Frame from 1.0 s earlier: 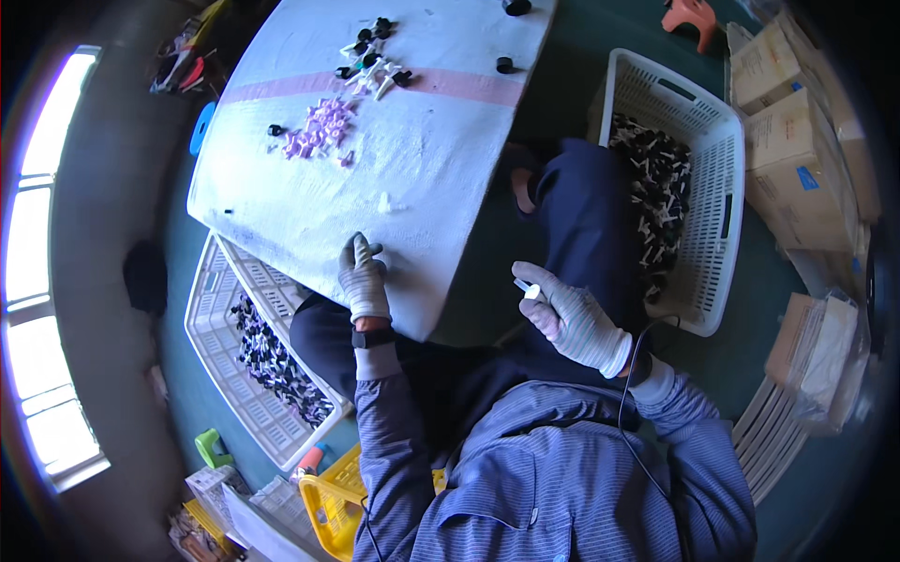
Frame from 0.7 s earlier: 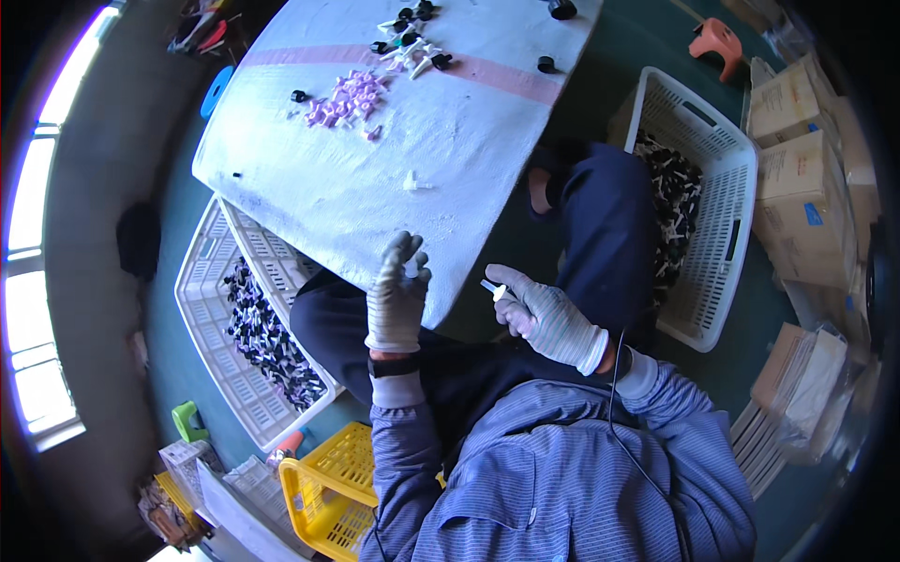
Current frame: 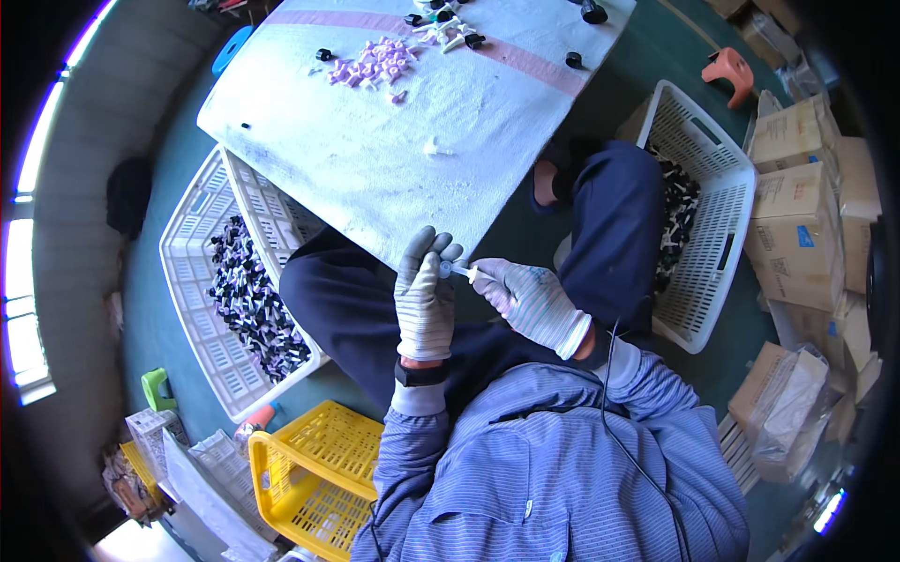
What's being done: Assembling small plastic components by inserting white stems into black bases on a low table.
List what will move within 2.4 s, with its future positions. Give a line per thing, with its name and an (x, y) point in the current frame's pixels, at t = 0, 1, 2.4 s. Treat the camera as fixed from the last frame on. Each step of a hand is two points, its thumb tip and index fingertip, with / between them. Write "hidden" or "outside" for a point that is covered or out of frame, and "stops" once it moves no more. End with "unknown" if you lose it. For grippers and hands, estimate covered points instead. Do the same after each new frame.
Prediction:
white plastic stem with pink base: (472, 274) (484, 234) (540, 173)
left hand: (432, 256)/(429, 232) (403, 145)/(405, 133) (486, 74)/(488, 79)
right hand: (478, 282)/(478, 271) (493, 242)/(483, 236) (548, 180)/(535, 184)

